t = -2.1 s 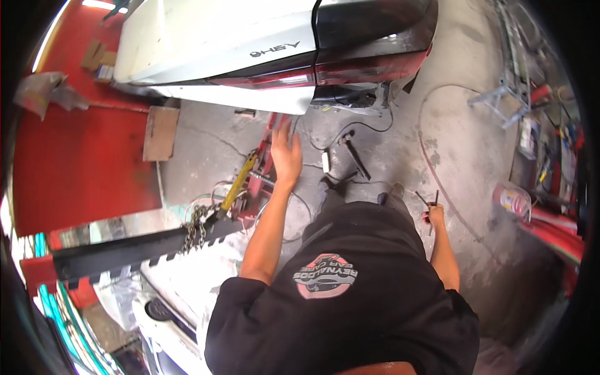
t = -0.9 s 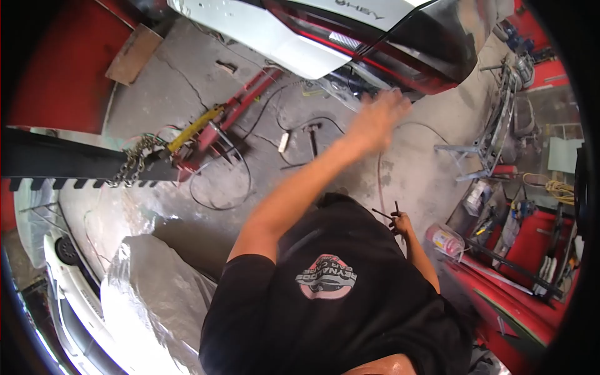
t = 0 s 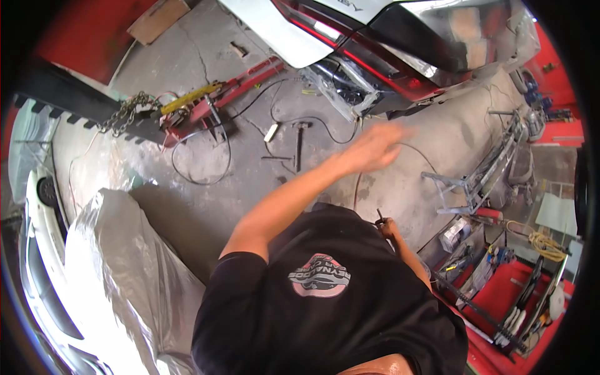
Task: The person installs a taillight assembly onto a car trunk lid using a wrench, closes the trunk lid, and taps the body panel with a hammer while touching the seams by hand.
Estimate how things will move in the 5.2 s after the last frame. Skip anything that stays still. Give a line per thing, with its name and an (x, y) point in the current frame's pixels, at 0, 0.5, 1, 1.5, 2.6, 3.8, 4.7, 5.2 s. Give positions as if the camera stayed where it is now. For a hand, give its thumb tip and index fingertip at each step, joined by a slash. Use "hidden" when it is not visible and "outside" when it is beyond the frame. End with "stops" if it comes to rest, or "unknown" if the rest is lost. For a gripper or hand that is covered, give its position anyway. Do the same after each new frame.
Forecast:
T-handle socket wrench: (381, 222) (351, 181) (307, 161) stops
left hand: (396, 149)/(413, 124) (241, 277)/(238, 274) (231, 281)/(229, 275) (182, 260)/(181, 256) (111, 199)/(114, 197) (84, 153)/(86, 151) (96, 94)/(99, 92) (113, 54)/(115, 54)
right hand: (380, 223)/(376, 220) (352, 185)/(355, 182) (306, 216)/(305, 210) (249, 210)/(251, 207) (165, 178)/(168, 177) (115, 122)/(118, 121) (116, 96)/(119, 96) (115, 70)/(120, 70)

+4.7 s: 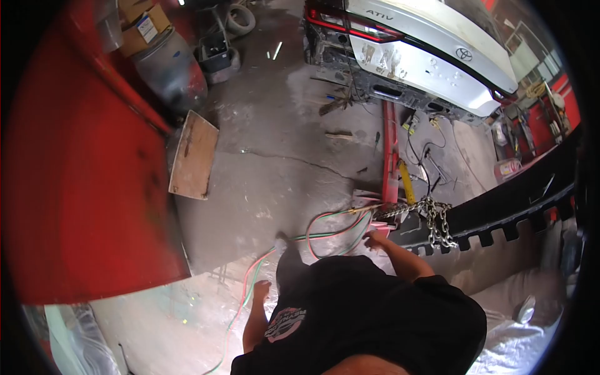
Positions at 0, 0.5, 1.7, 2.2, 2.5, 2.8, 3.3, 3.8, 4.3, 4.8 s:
left hand: (271, 284)/(270, 279) (233, 219)/(233, 217) (222, 140)/(224, 136) (237, 71)/(239, 74) (252, 50)/(254, 52) (287, 6)/(291, 6) outside outside (342, 8)/outside (343, 8)/outside
right hand: (364, 241)/(361, 240) (335, 217)/(337, 213) (346, 31)/(360, 28) (334, 2)/outside (346, 1)/outside (344, 1)/outside outside (277, 127)/(282, 133) (289, 143)/(291, 147) (284, 157)/(286, 160)

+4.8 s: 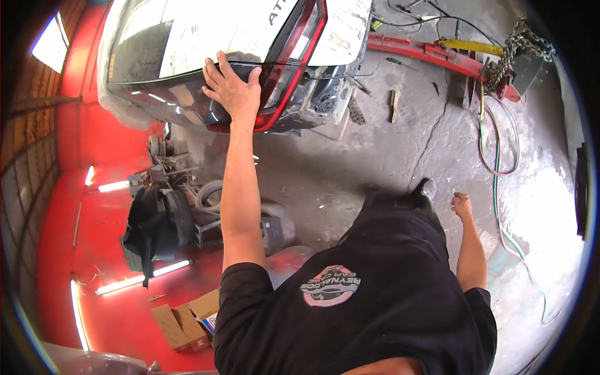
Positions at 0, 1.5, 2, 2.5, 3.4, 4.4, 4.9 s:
left hand: (259, 67)/(219, 51) (216, 78)/(206, 67) (258, 106)/(250, 87) (225, 84)/(204, 68) (229, 61)/(199, 68) (223, 57)/(213, 53) outside
right hand: (454, 195)/(454, 191) (426, 198)/(426, 194) (412, 192)/(415, 186) (410, 212)/(414, 208) (479, 170)/(477, 166) (471, 109)/(472, 110) (463, 81)/(463, 83)

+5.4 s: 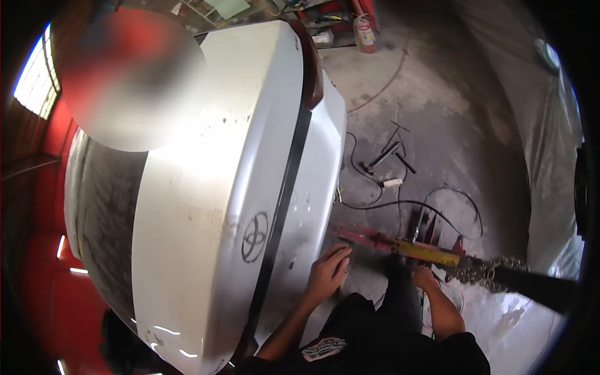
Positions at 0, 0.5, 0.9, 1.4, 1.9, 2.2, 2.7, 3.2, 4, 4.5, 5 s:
small body hammer with dark handle: (405, 162) (405, 162) (405, 162) (406, 163) (415, 169) (417, 186) (419, 195) (285, 279) (160, 356) (168, 369) (158, 357)
left hand: (346, 256)/(347, 247) (367, 243)/(367, 244) (399, 183)/(397, 184) (412, 175)/(414, 169) (411, 160)/(410, 158) (413, 188)/(409, 186) (362, 291)/(354, 279) outside (213, 372)/outside (210, 369)/outside (246, 364)/(243, 373)
right hand: (414, 272)/(413, 266) (403, 253)/(402, 245) (391, 248)/(390, 243) (401, 250)/(400, 245) (392, 248)/(389, 245) (425, 210)/(414, 212) (412, 194)/(407, 200) (245, 326)/(236, 300) outside outside (154, 362)/(153, 366)

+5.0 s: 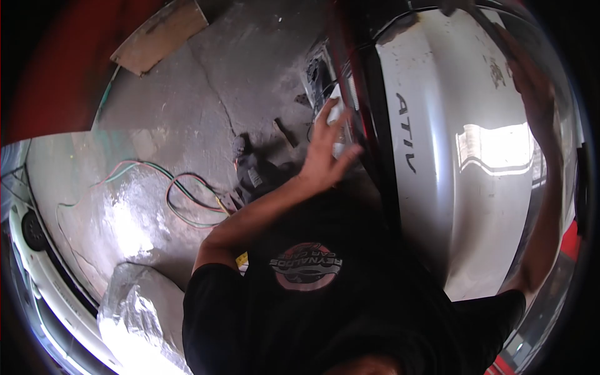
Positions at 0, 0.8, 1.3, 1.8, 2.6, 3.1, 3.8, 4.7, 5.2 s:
small body hammer with dark handle: (480, 19) (470, 14) (495, 9) (478, 8) (480, 11) (477, 21) (498, 13) (504, 17) (484, 17)
left hand: (361, 144)/(346, 103) (319, 107)/(328, 121) (319, 109)/(325, 120) (317, 109)/(325, 123) (321, 108)/(329, 119) (323, 106)/(330, 119) (321, 107)/(328, 119) (318, 112)/(321, 121) (317, 110)/(322, 122)
right hand: (514, 60)/(505, 31) (503, 47)/(487, 17) (518, 46)/(503, 16) (501, 43)/(492, 14) (506, 45)/(496, 18) (503, 51)/(492, 22) (516, 45)/(508, 17) (516, 47)/(507, 21) (508, 44)/(496, 18)

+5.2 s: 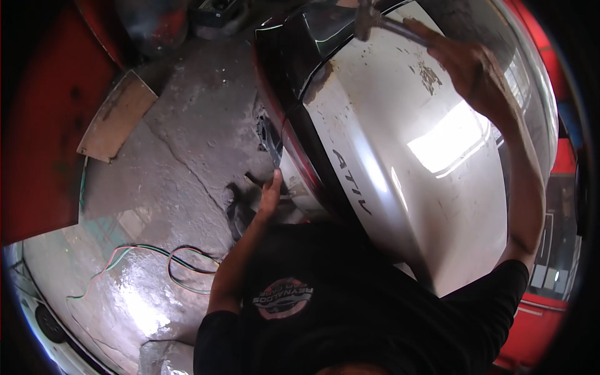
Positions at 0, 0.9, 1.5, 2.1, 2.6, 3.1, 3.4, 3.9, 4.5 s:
small body hammer with dark handle: (397, 28) (379, 42) (380, 36) (388, 35) (415, 15) (396, 29) (400, 27) (425, 12) (409, 15)
right hand: (430, 46)/(410, 23) (417, 58)/(395, 31) (420, 50)/(400, 25) (423, 54)/(403, 30) (433, 44)/(418, 16) (433, 51)/(420, 33) (430, 51)/(417, 25) (438, 37)/(421, 13) (438, 27)/(423, 3)

